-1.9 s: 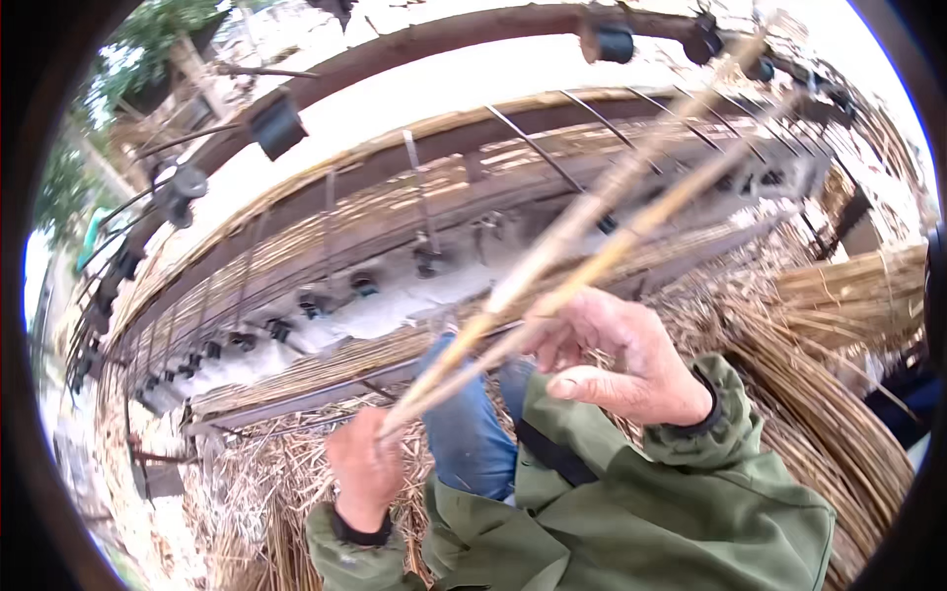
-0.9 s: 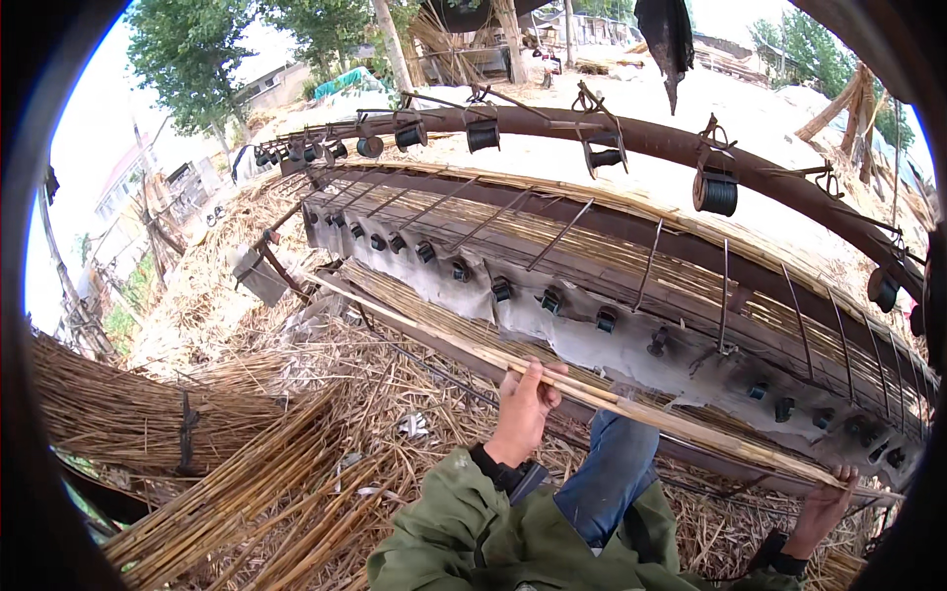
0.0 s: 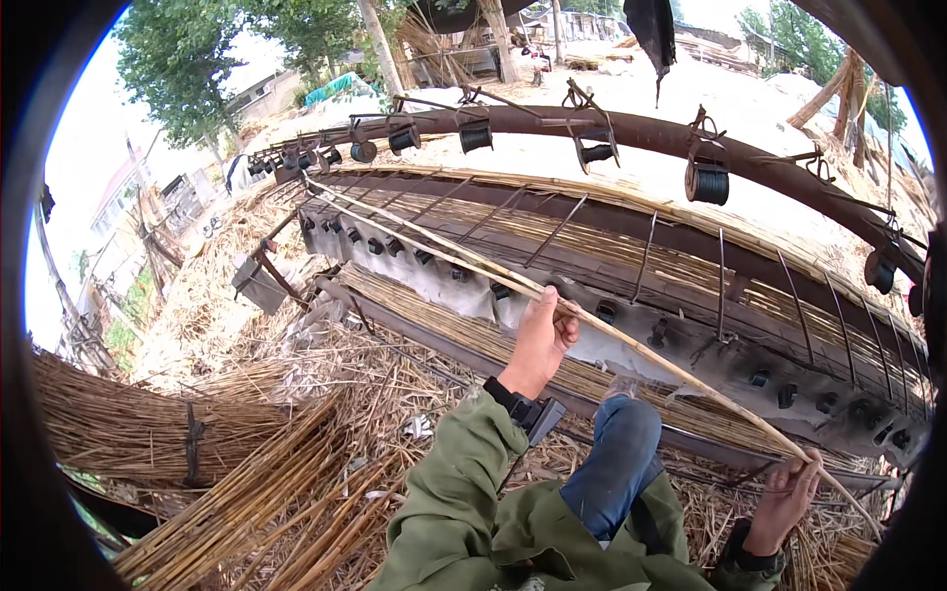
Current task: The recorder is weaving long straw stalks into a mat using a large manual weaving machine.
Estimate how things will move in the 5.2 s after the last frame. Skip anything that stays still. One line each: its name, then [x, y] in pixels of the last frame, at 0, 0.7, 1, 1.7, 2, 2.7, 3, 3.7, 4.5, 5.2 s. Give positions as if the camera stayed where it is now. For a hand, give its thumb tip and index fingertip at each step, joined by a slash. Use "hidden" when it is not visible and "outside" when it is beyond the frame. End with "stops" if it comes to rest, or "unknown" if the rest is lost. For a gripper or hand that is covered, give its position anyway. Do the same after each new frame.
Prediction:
long straw stalk: [555, 300] [833, 315] [816, 311] hidden hidden hidden hidden hidden hidden hidden
long straw stalk with a split end: [592, 321] [659, 429] [675, 468] [890, 431] [840, 413] [827, 457] [836, 453] [860, 404] [832, 297] hidden
left hand: [549, 288]/[557, 300] [528, 367]/[523, 366] [538, 375]/[540, 398] [638, 460]/[642, 447] [646, 459]/[657, 429] [594, 391]/[603, 404] [480, 369]/[480, 353] [558, 409]/[557, 381] [624, 458]/[622, 452] [616, 465]/[616, 457]
right hand: [817, 462]/[812, 447] [863, 330]/[855, 331] [798, 336]/[789, 336] [879, 436]/[873, 425] [839, 431]/[830, 419] [796, 426]/[788, 417] [821, 442]/[814, 439] [857, 389]/[845, 394] [870, 309]/[865, 313] [715, 458]/[707, 461]

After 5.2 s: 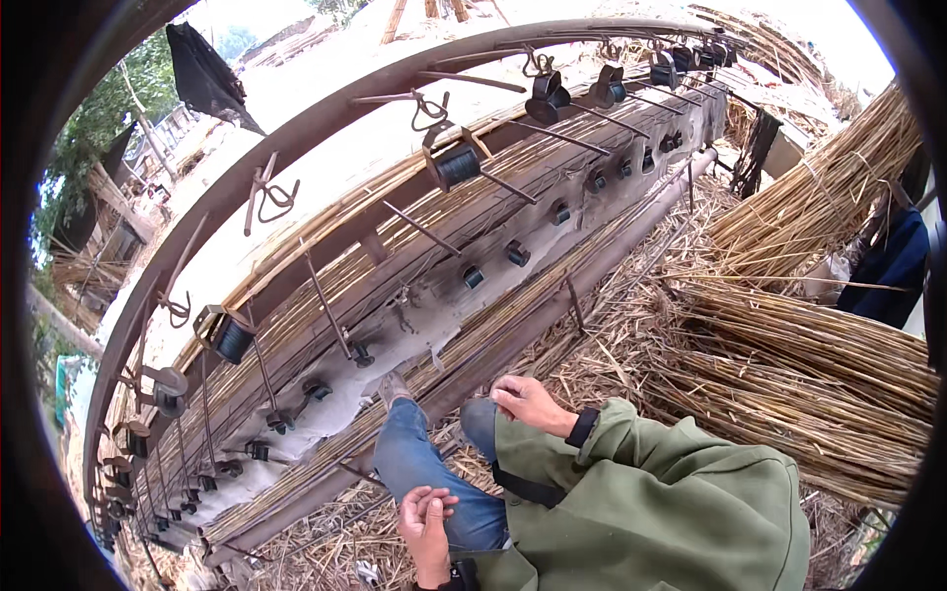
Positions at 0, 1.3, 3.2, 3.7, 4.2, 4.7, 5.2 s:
left hand: [430, 502]/[425, 494] [410, 493]/[411, 487] unknown
right hand: [491, 393]/[490, 398] [478, 472]/[484, 467] unknown

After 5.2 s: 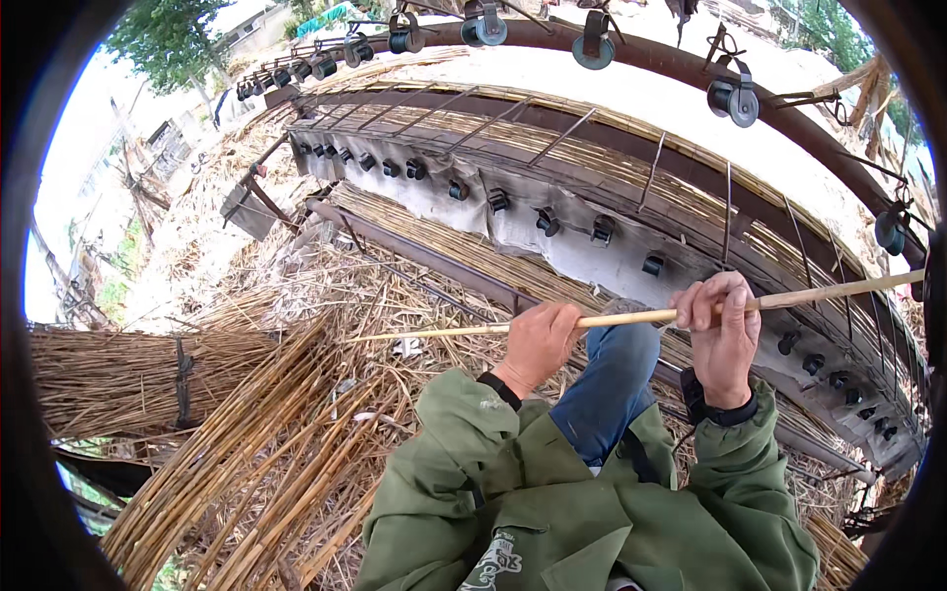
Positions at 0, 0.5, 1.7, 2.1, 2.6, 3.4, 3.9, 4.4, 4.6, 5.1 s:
long yellow straw stalk: [651, 316] [617, 344] [847, 344] [819, 253] hidden hidden hidden hidden hidden hidden
small bunch of straw stalks: hidden hidden hidden hidden hidden hidden [805, 441] [675, 431] [665, 423] [628, 401]
few thin straw stalks: hidden hidden hidden hidden hidden hidden [839, 431] [691, 406] [685, 406] [634, 387]
left hand: [580, 322]/[575, 313] [614, 334]/[625, 320] [615, 234]/[610, 207] [619, 353]/[629, 327] [635, 315]/[622, 306] [605, 286]/[606, 281] [681, 325]/[679, 312] [665, 401]/[663, 401] [657, 399]/[658, 389] [656, 404]/[657, 389]
right hand: [750, 287]/[717, 280] [905, 439]/[898, 449] [856, 346]/[849, 341] [819, 262]/[811, 261] [729, 582]/[726, 584] unknown

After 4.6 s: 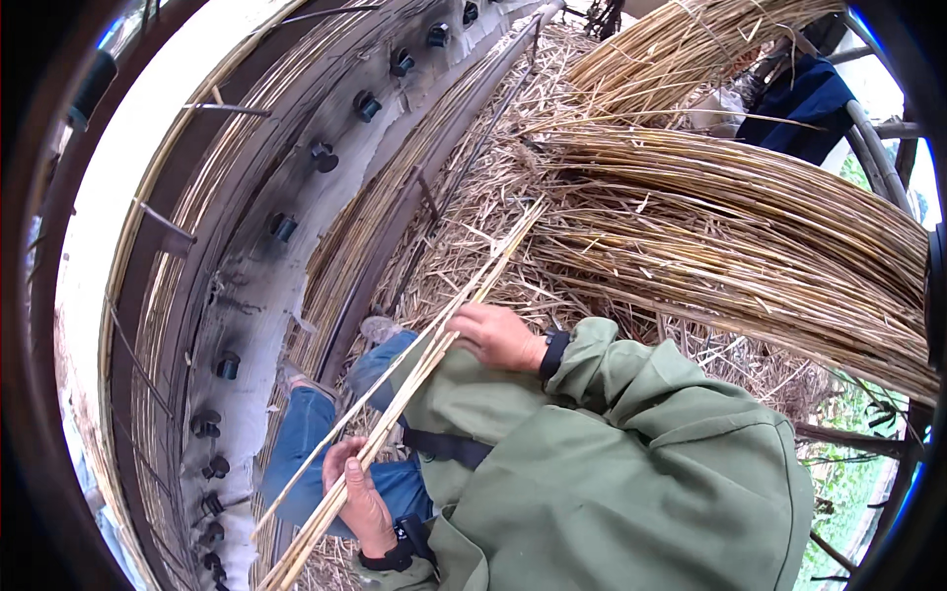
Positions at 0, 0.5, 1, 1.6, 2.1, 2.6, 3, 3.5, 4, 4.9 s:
small bunch of straw stalks: [385, 424] [365, 453] [295, 541] [328, 563] [372, 400] [409, 372] [432, 366] [420, 378] [326, 525] [323, 532]
few thin straw stalks: [363, 402] [345, 467] [263, 537] [150, 458] [167, 155] [198, 154] [222, 63] [202, 125] [96, 254] [101, 373]
left hand: [351, 461]/[343, 443] [359, 452]/[344, 437] [271, 543]/[267, 530] [315, 526]/[314, 513] [329, 542]/[309, 528] [326, 531]/[303, 520] [331, 536]/[306, 524] [302, 536]/[302, 521] [310, 512]/[311, 506] [311, 497]/[310, 491]
right hand: [462, 350]/[449, 326] [452, 344]/[445, 337] [373, 388]/[351, 386] [211, 304]/[176, 312] [168, 177]/[170, 176] [210, 163]/[209, 159] [265, 32]/[268, 29] [211, 125]/[208, 122] [192, 248]/[167, 228] [133, 304]/[112, 268]

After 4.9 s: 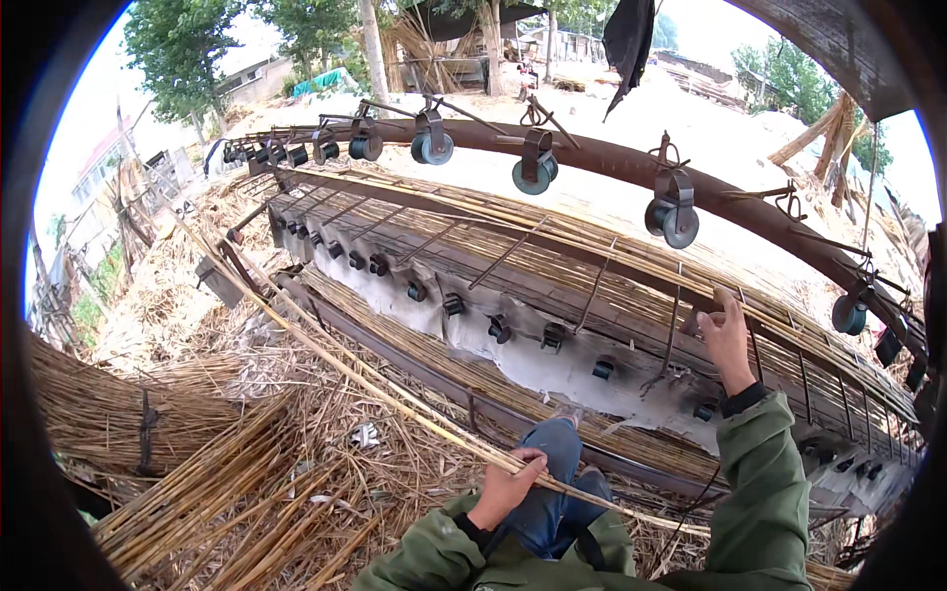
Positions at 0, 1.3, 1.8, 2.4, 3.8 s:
small bunch of straw stalks: [496, 458] [619, 518] [497, 462] [479, 460] [656, 558]
few thin straw stalks: [651, 267] [747, 316] [720, 323] [642, 274] hidden
left hand: [542, 460]/[543, 457] [517, 465]/[513, 453] [528, 463]/[528, 460] [537, 470]/[537, 465] [521, 477]/[516, 469]
right hand: [701, 317]/[719, 290] [702, 326]/[713, 310] [728, 337]/[737, 330] [697, 309]/[706, 287] [555, 526]/[567, 518]

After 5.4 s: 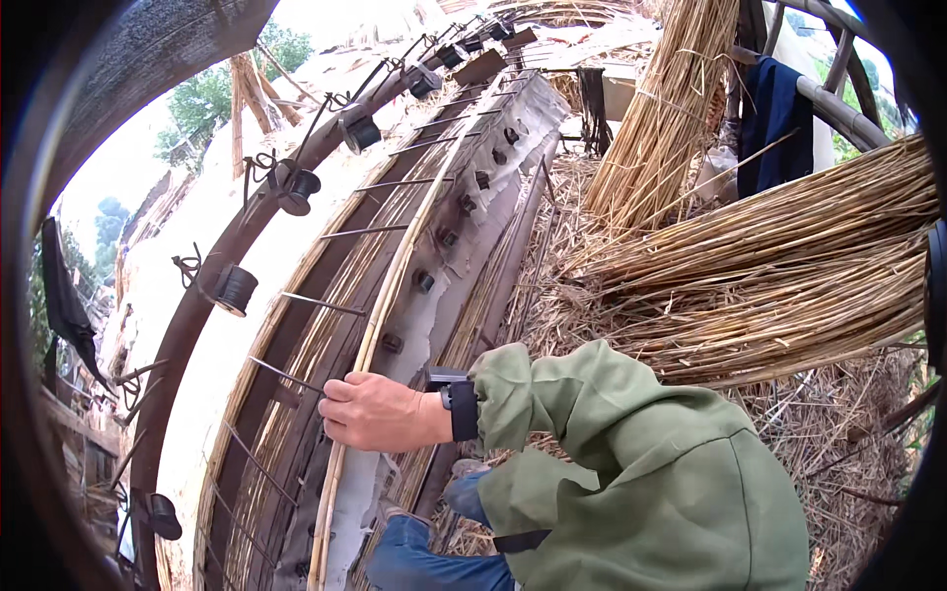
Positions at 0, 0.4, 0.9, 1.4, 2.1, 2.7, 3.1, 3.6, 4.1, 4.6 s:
small bunch of straw stalks: [355, 392] [354, 412] [279, 542] [220, 468] [199, 521] hidden hidden hidden hidden hidden
twine spool on a metal bracket: [150, 580] [150, 580] [150, 580] [150, 580] [150, 580] [141, 559] [166, 561] [162, 553] [168, 583] hidden
left hand: outside outside outside outside outside/[455, 583] outside outside outside outside outside
right hand: [358, 430]/[352, 420] [354, 487]/[342, 475] [292, 455]/[281, 449] [252, 404]/[239, 395] [240, 558]/[203, 532] [147, 575]/[136, 547] [158, 558]/[158, 551] [160, 555]/[162, 545] outside [456, 588]/[453, 583]

